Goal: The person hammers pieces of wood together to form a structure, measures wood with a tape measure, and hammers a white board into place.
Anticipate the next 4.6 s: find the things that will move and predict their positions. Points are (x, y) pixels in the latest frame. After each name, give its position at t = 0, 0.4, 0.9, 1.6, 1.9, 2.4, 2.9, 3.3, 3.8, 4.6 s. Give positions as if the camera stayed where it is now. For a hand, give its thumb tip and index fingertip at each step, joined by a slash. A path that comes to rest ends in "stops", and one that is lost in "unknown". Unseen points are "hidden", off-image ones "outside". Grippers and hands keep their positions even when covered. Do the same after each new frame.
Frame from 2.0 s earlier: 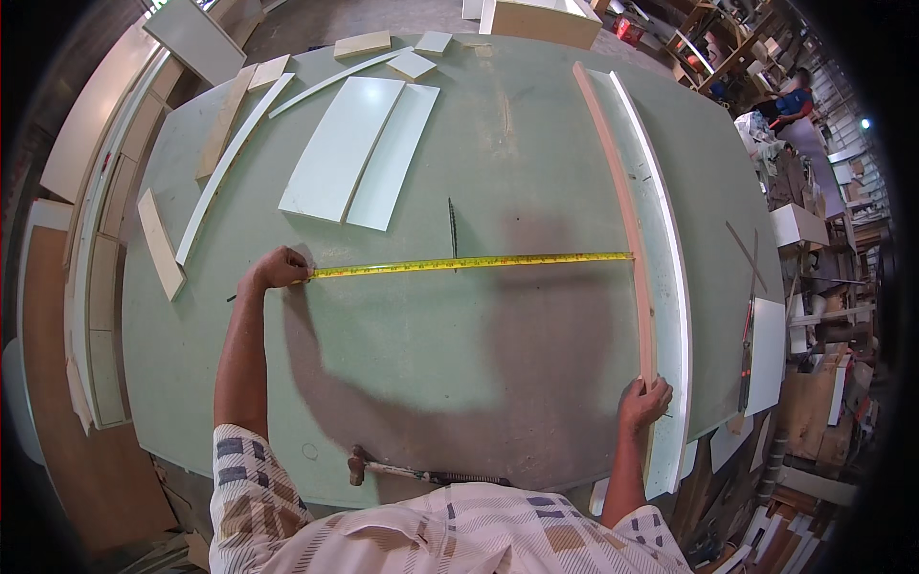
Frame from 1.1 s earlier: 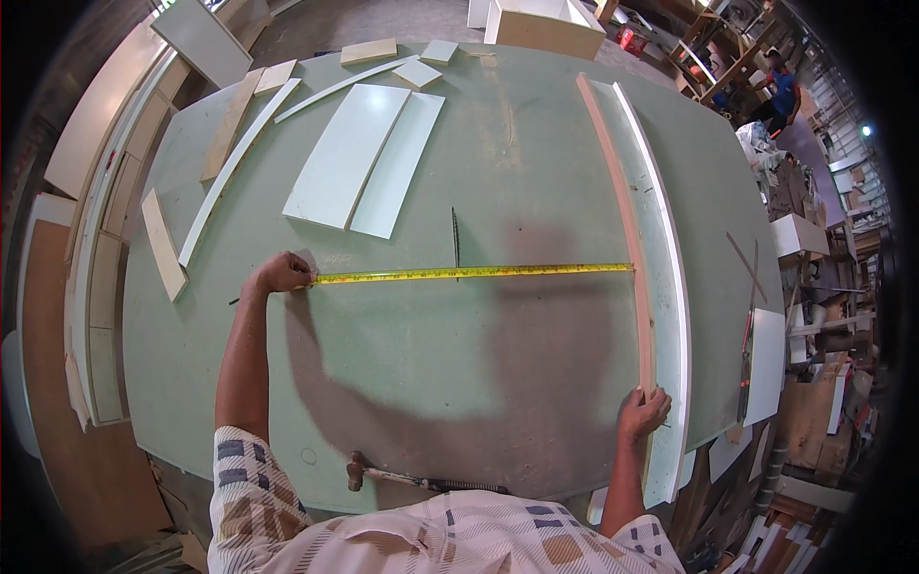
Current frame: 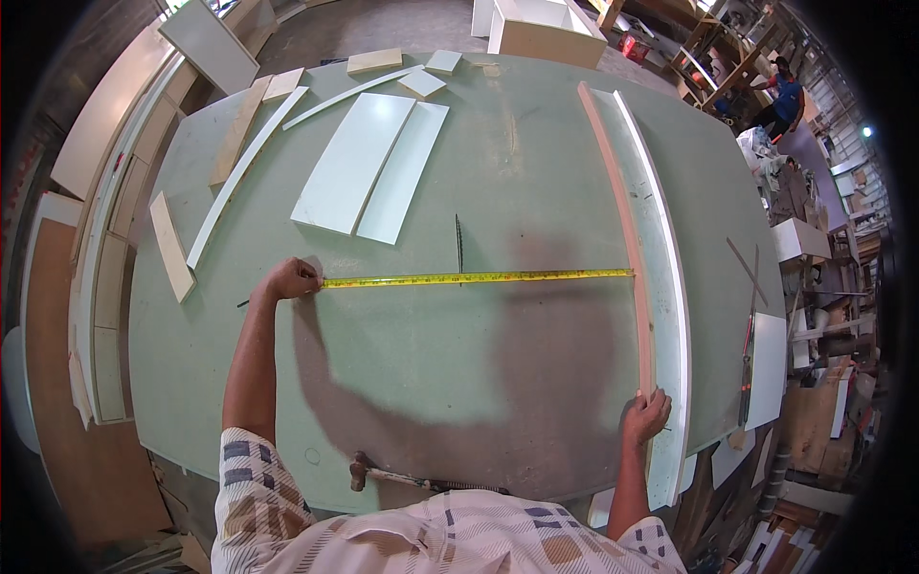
blue tape measure with yellow blade: (313, 280) (312, 279) (314, 279) (314, 278) (311, 279) (312, 278) (290, 280) (310, 279) (312, 283) (318, 423)
long wooden saw fence: (656, 274) (655, 274) (656, 273) (657, 274) (658, 275) (657, 277) (648, 278) (663, 281) (657, 274) (675, 328)
hammer: (412, 481) (412, 481) (412, 481) (412, 481) (412, 481) (412, 481) (412, 481) hidden hidden (416, 506)
left hand: (320, 281)/(316, 280) (320, 281)/(316, 282) (319, 280)/(317, 281) (318, 280)/(316, 282) (319, 279)/(316, 281) (316, 279)/(312, 280) (290, 278)/(287, 282) (317, 276)/(313, 277) (320, 282)/(313, 280) (325, 441)/(330, 437)
right hand: (640, 391)/(658, 386) (642, 390)/(659, 386) (642, 389)/(658, 386) (643, 391)/(658, 387) (642, 391)/(657, 387) (641, 390)/(658, 387) (635, 386)/(647, 382) (640, 390)/(655, 387) (637, 386)/(653, 382) (437, 467)/(436, 438)

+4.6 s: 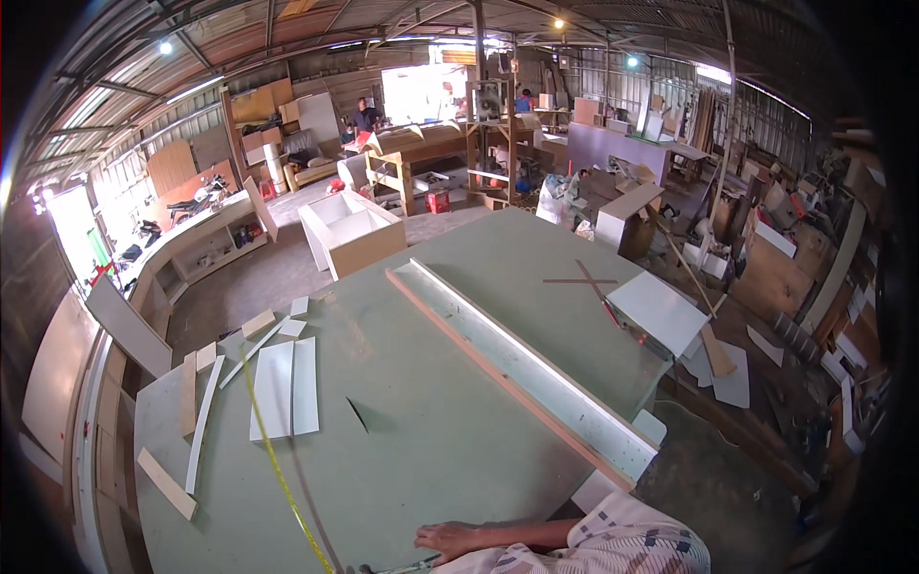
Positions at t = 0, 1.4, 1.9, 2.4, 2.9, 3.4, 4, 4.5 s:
blue tape measure with yellow blade: (319, 554) outside stops
long wooden saw fence: (514, 364) (548, 379) (543, 377) (538, 379) (541, 373) (540, 372) (526, 364) (525, 362)
hammer: (405, 567) (705, 454) (681, 430) (652, 403) (647, 412) (649, 420) (618, 434) (613, 434)
left hand: outside (569, 434)/(541, 444) (541, 409)/(529, 418) (517, 397)/(509, 405) (520, 397)/(513, 405) (519, 396)/(511, 404) (537, 387)/(520, 402) (541, 393)/(515, 403)
right hand: (432, 560)/(416, 539) (684, 483)/(682, 479) (675, 463)/(674, 462) (651, 444)/(643, 437) (645, 448)/(636, 445) (649, 455)/(641, 451) (628, 465)/(623, 464) (624, 470)/(621, 468)

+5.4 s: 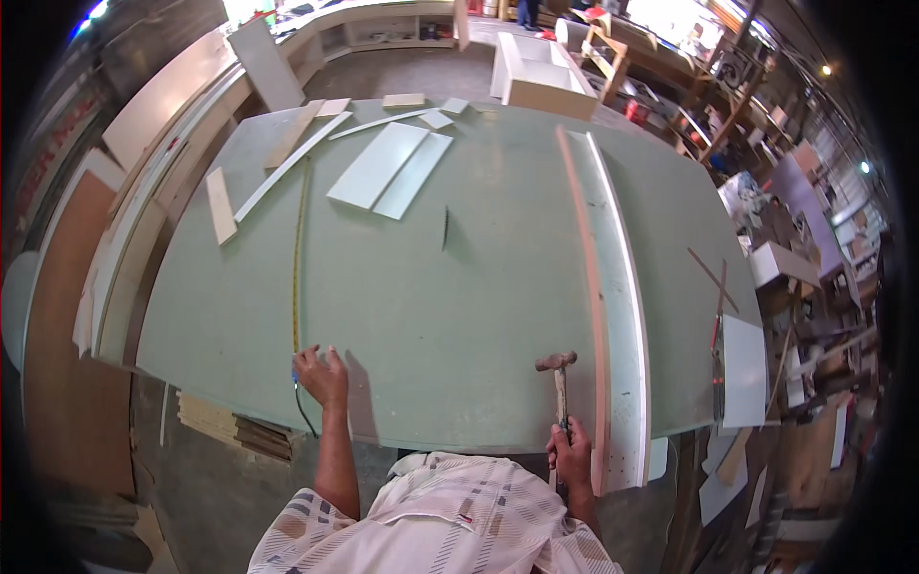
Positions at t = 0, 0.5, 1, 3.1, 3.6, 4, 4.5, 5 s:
long wooden saw fence: (616, 294) (616, 294) (639, 322) (627, 288) (608, 279) (611, 280) (617, 272) (617, 272)
hammer: (561, 399) (565, 383) (648, 437) (670, 228) (628, 211) (665, 327) (663, 340) (663, 340)
left hand: (331, 346)/(318, 344) (378, 328)/(352, 312) (604, 340)/(576, 323) (599, 329)/(593, 327) (589, 330)/(585, 327) (598, 325)/(588, 323) (420, 232)/(400, 230) (369, 206)/(337, 182)
right hand: (556, 424)/(558, 417) (560, 413)/(559, 407) (624, 460)/(632, 452) (649, 251)/(653, 240) (614, 233)/(615, 233) (662, 320)/(654, 321) (727, 437)/(726, 437) (630, 513)/(634, 515)

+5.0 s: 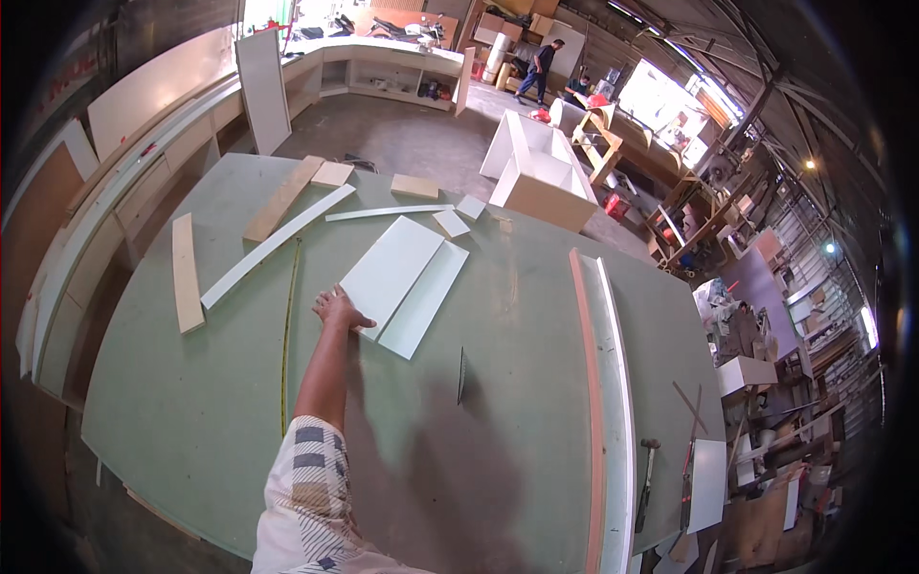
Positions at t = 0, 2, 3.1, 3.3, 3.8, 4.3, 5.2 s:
wide white board: (389, 276) (525, 461) (528, 455) (521, 448) (513, 438) (527, 449) (526, 446)
left hand: (371, 321)/(335, 280) (467, 466)/(446, 430) (483, 483)/(467, 453) (414, 492)/(399, 480) (194, 505)/(206, 500) (189, 501)/(204, 494) (186, 507)/(199, 496)
right hand: outside outside (510, 449)/(520, 433) (513, 443)/(521, 427) (518, 432)/(529, 418) stops

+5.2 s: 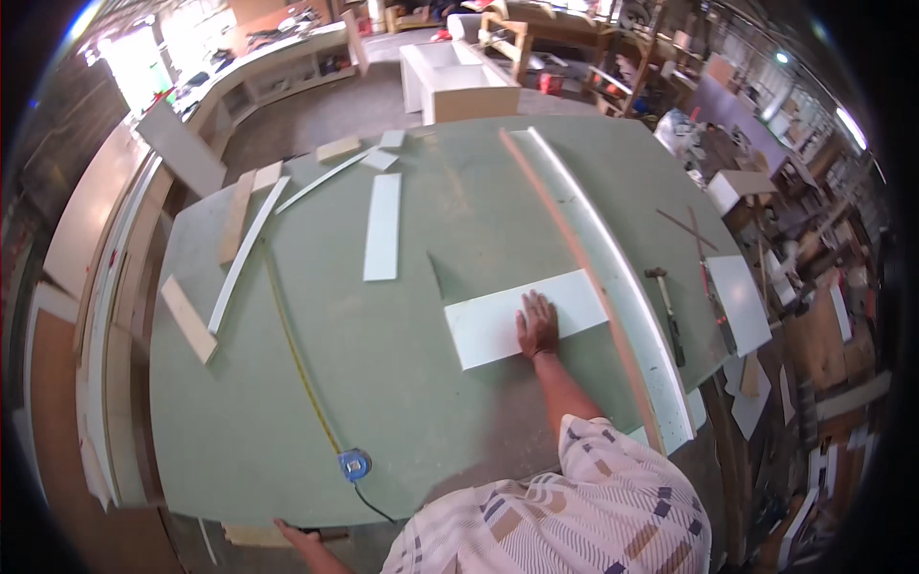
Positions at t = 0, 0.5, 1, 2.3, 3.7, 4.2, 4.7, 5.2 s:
wide white board: (527, 319) (531, 319) (528, 311) (512, 277) (491, 227) (481, 215) (497, 197) (493, 135)
left hand: (273, 517)/(282, 504) (278, 512)/(296, 511) (292, 546)/(311, 533) outside outside outside (304, 536)/(323, 534) (290, 529)/(296, 506)
right hand: (519, 310)/(526, 293) (530, 310)/(533, 293) (522, 302)/(527, 285) (509, 270)/(512, 254) (480, 220)/(487, 206) (502, 224)/(488, 183) (509, 197)/(508, 170) (525, 148)/(542, 127)

